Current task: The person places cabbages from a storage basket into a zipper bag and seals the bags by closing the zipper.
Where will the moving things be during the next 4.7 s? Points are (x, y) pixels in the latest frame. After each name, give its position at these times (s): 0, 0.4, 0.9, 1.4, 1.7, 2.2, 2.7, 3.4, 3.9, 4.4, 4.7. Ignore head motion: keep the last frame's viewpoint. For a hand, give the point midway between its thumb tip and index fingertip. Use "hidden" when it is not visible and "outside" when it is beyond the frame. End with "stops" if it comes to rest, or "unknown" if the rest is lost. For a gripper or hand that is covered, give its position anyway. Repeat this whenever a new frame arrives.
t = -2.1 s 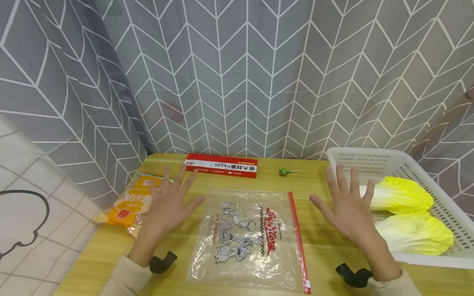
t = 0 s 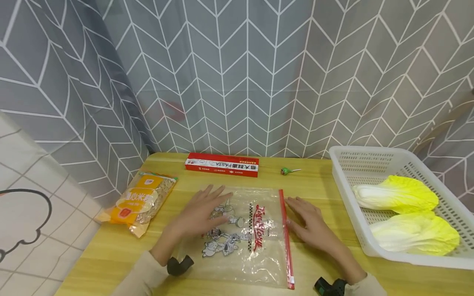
clear Toy Story zipper bag with red zip: (241, 236) (237, 235) (237, 234) (238, 233) (238, 233) (238, 233) (238, 231) (238, 228) (237, 226) stops
right hand: (284, 212) (284, 219) (280, 226) (279, 227) (277, 228) (276, 230) (275, 229) (276, 228) (277, 225) (283, 211) (287, 207)

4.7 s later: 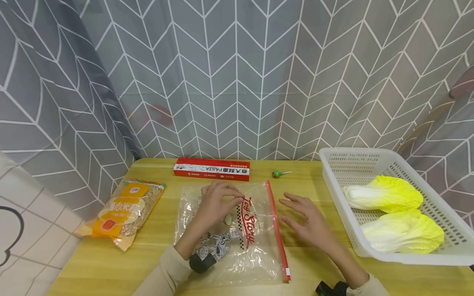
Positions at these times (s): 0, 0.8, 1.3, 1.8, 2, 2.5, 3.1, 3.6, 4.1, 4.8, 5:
yellow-white napa cabbage: (384, 195) (384, 195) (384, 195) (384, 195) (384, 195) (384, 200) (377, 191) (377, 192) (378, 181) (376, 169) (368, 167)
right hand: (280, 211) (317, 182) (353, 169) (373, 179) (375, 182) (382, 184) (381, 178) (383, 183) (389, 172) (387, 160) (380, 158)

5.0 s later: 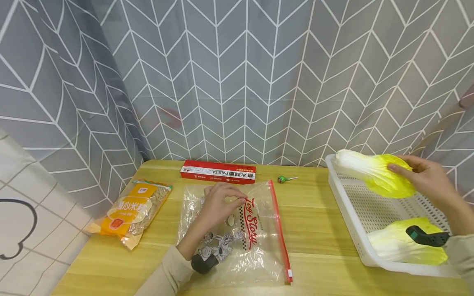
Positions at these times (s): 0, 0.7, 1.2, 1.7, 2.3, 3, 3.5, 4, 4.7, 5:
clear Toy Story zipper bag with red zip: (232, 230) (229, 228) (228, 225) (228, 223) (229, 223) (226, 224) (223, 222) stops
yellow-white napa cabbage: (376, 172) (340, 175) (318, 186) (304, 197) (291, 203) (274, 208) (271, 210) (260, 213) (253, 219) (253, 217)
left hand: (245, 200) (242, 196) (238, 192) (237, 190) (238, 190) (238, 191) (235, 190) stops
right hand: (388, 165) (350, 165) (325, 173) (309, 183) (294, 188) (282, 196) (278, 199) (270, 203) (269, 213) (267, 208)

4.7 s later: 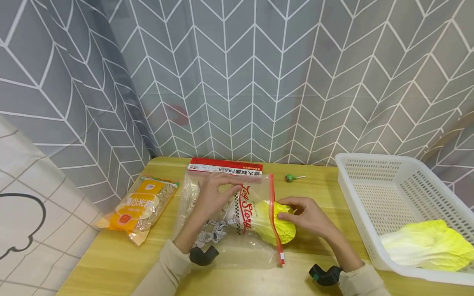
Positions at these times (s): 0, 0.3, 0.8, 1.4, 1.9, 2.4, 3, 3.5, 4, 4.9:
yellow-white napa cabbage: (260, 218) (259, 216) (249, 223) (244, 229) stops
right hand: (276, 212) (274, 208) (266, 215) (263, 220) (264, 227) (268, 222) (274, 211) (278, 205) (284, 202) (315, 202)

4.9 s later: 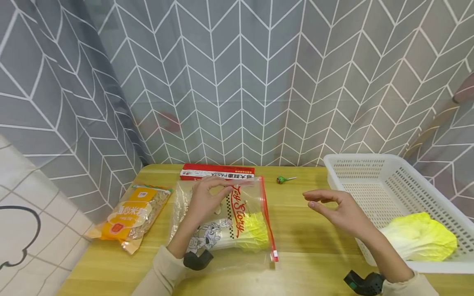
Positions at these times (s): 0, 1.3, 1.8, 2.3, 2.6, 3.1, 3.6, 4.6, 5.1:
yellow-white napa cabbage: (414, 238) (414, 238) (414, 238) (414, 235) (414, 234) (391, 203) stops
right hand: (305, 201) (382, 196) unknown

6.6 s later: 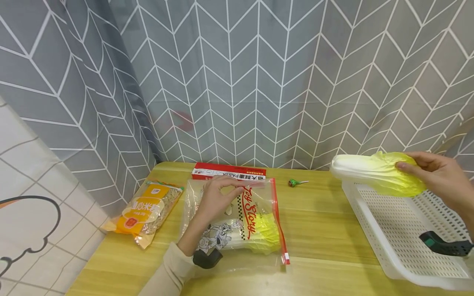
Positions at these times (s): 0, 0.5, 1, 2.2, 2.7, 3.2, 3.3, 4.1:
clear Toy Story zipper bag with red zip: (233, 223) (232, 223) (232, 222) (228, 221) (226, 218) (227, 216) stops
yellow-white napa cabbage: (246, 233) (246, 232) (246, 232) (244, 229) (243, 227) (242, 224) (241, 224) (238, 225)
yellow-white napa cabbage: (379, 173) (352, 174) (333, 177) (307, 195) (307, 196) (287, 194) (283, 195) (276, 197)
left hand: (243, 187) (242, 187) (242, 187) (238, 184) (235, 181) (235, 179) (235, 179) (239, 181)
right hand: (396, 163) (365, 165) (346, 167) (318, 184) (318, 184) (300, 184) (297, 185) (287, 188)

